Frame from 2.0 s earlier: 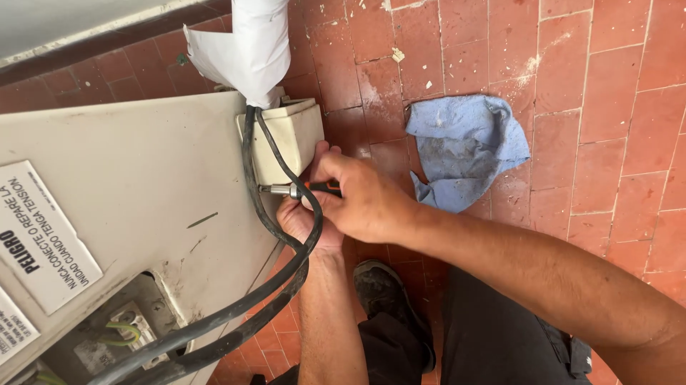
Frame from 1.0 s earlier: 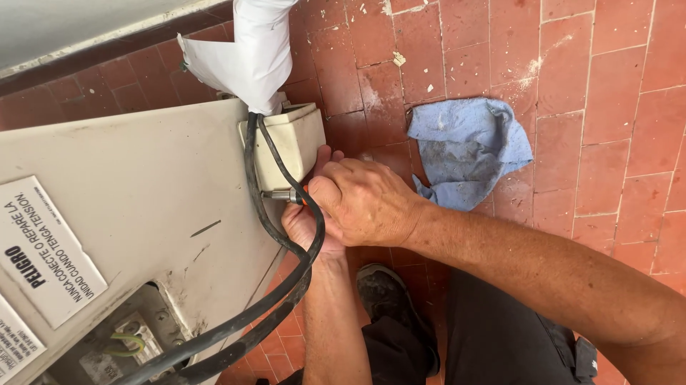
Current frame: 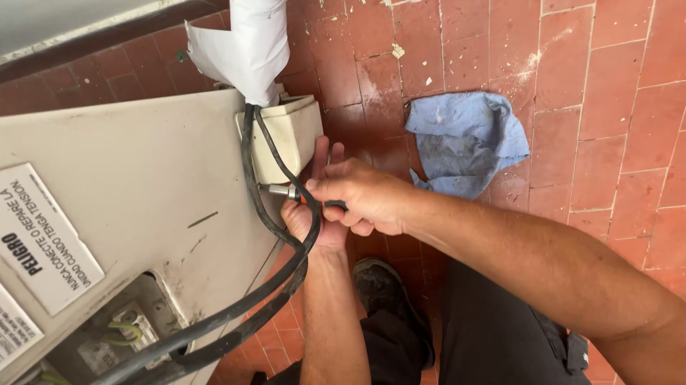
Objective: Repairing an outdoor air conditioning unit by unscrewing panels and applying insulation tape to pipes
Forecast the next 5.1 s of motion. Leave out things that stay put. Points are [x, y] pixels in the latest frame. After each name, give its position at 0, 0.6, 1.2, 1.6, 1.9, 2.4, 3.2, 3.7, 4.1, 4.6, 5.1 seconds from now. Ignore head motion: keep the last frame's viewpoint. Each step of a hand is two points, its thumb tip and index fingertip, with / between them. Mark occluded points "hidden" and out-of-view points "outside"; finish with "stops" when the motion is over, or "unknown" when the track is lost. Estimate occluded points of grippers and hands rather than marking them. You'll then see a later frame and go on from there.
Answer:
black and orange screwdriver: [305, 197] [300, 195] [297, 196] [408, 171] [569, 157] [571, 183] stops
white pipe wrapping strip: [219, 57] [219, 57] [219, 57] [219, 57] [219, 57] [256, 27] [296, 136] [305, 45] [281, 62] [252, 57] [233, 77]
left hand: [299, 183]/[314, 154] [300, 182]/[316, 153] [305, 183]/[321, 156] [316, 177]/[336, 163] [413, 162]/[408, 148] [269, 67]/outside [316, 116]/[303, 106] [307, 66]/[253, 73] [238, 91]/[249, 77] [239, 43]/[194, 69] [220, 71]/[188, 85]
right hand: [308, 199]/[318, 205] [310, 208]/[323, 195] [310, 194]/[318, 197] [410, 182]/[421, 168] [566, 169]/[585, 161] [632, 204]/outside [605, 196]/outside [607, 197]/outside [609, 198]/outside [627, 205]/outside [619, 202]/outside

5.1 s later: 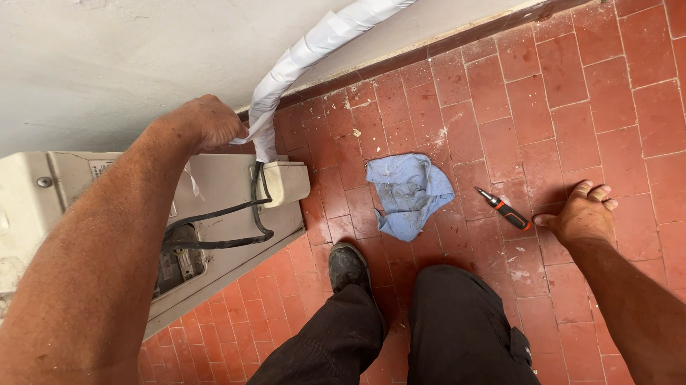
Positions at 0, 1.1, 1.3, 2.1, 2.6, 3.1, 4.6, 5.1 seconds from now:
white pipe wrapping strip: [244, 135] [238, 120] [232, 102] [240, 93] [210, 76] hidden [309, 117] [255, 98]
left hand: [241, 134]/[227, 140] [205, 110]/[199, 100] [192, 76]/[193, 83] [202, 64]/[211, 65] [244, 66]/[253, 84] [269, 45]/[284, 71] [265, 67]/[267, 77] [244, 108]/[224, 100]
right hand: [533, 222]/[591, 183] [531, 223]/[590, 183] [531, 222]/[589, 184] [264, 135]/[240, 111] [279, 110]/[273, 91] [310, 129]/[313, 108] [308, 130]/[341, 132] [242, 105]/[264, 99]

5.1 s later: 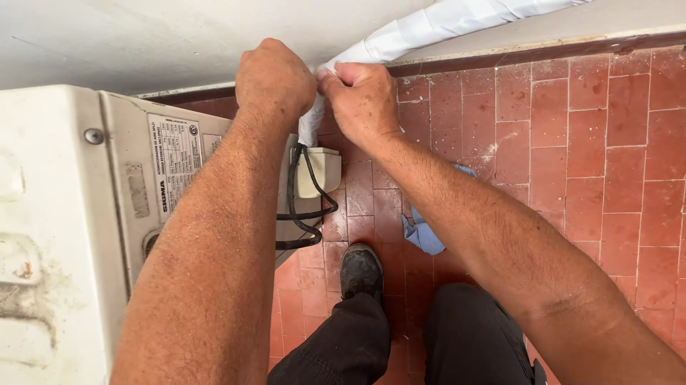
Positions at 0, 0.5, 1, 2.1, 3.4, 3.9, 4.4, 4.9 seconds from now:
white pipe wrapping strip: [324, 73] [345, 35] [344, 47] [361, 55] [341, 67] [341, 62] [357, 58] [355, 53]
roll of white adhesive tape: hidden hidden hidden hidden hidden hidden outside [380, 129]
left hand: [308, 81]/[283, 67] [334, 62]/[351, 72] [340, 69]/[343, 51] [343, 79]/[344, 57] [330, 93]/[343, 56] [330, 82]/[346, 53] [350, 65]/[351, 60] [345, 73]/[353, 64]
right hand: [320, 79]/[349, 78] [332, 91]/[331, 38] [380, 67]/[380, 50] [428, 80]/[430, 86] outside unknown

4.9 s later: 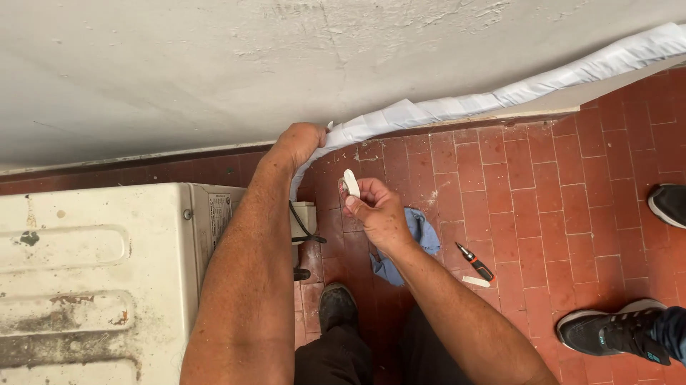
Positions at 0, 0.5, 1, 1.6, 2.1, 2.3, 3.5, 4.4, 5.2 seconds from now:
white pipe wrapping strip: [332, 134] [326, 134] [310, 157] hidden hidden hidden [330, 138] stops
roll of white adhesive tape: [350, 185] [359, 141] [355, 138] hidden hidden hidden [312, 119] [316, 121] [318, 122]
left hand: [327, 149]/[329, 139] [329, 120]/[331, 132] [338, 141]/[335, 153] [293, 111]/[320, 134] [287, 111]/[313, 125] [288, 107]/[317, 118] [325, 132]/[312, 126] [317, 137]/[317, 141] [319, 140]/[310, 136]
right hand: [346, 199]/[349, 191] [359, 146]/[352, 126] [348, 150]/[347, 139] [331, 163]/[333, 163] [328, 141]/[315, 151] [326, 144]/[305, 143] [328, 151]/[344, 130] [330, 151]/[337, 119] [355, 153]/[358, 144]

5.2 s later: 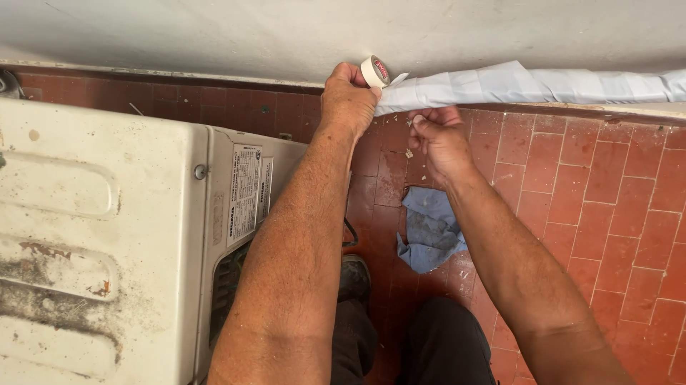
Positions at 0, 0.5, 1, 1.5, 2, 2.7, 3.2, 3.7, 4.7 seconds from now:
white pipe wrapping strip: [392, 94] [394, 94] [391, 94] [394, 94] [395, 96] [401, 77] [401, 77] [400, 92] [398, 98]
roll of white adhesive tape: [375, 72] [373, 74] [379, 75] [397, 122] [379, 134] [369, 88] [371, 77] [377, 78] [380, 81]
left hand: [374, 95]/[364, 88] [377, 95]/[368, 83] [376, 93]/[364, 75] [375, 94]/[382, 85] [377, 97]/[382, 91] [367, 102]/[379, 91] [373, 102]/[373, 80] [377, 97]/[380, 72] [364, 84]/[369, 85]
right hand: [413, 120]/[421, 110] [381, 101]/[378, 66] [388, 100]/[385, 89] [387, 135]/[402, 125] [371, 151]/[382, 150] [374, 99]/[366, 95] [377, 92]/[368, 77] [417, 123]/[412, 124] [388, 77]/[376, 85]

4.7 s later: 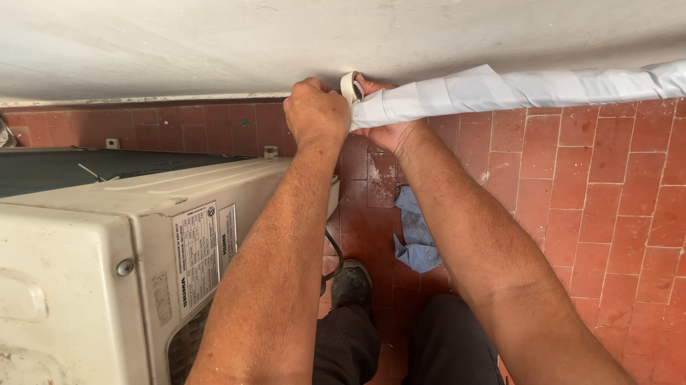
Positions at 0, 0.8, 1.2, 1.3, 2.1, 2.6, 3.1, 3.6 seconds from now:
white pipe wrapping strip: [364, 111] [382, 113] stops
roll of white adhesive tape: [352, 87] [363, 155] [340, 166] [338, 167] [415, 256] [445, 313] [404, 335] [432, 360]
left hand: [330, 97]/[336, 96] [369, 139]/[378, 103] [400, 137]/[377, 111] [396, 141]/[380, 116] [397, 147]/[385, 118] [392, 90]/[388, 122] [419, 145]/[375, 150] outside
right hand: [358, 83]/[348, 92] [363, 150]/[354, 137] [351, 161]/[343, 163] [347, 161]/[340, 165] [423, 252]/[409, 249] [449, 316]/[440, 310] [403, 335]/[401, 331] [432, 361]/[429, 355]

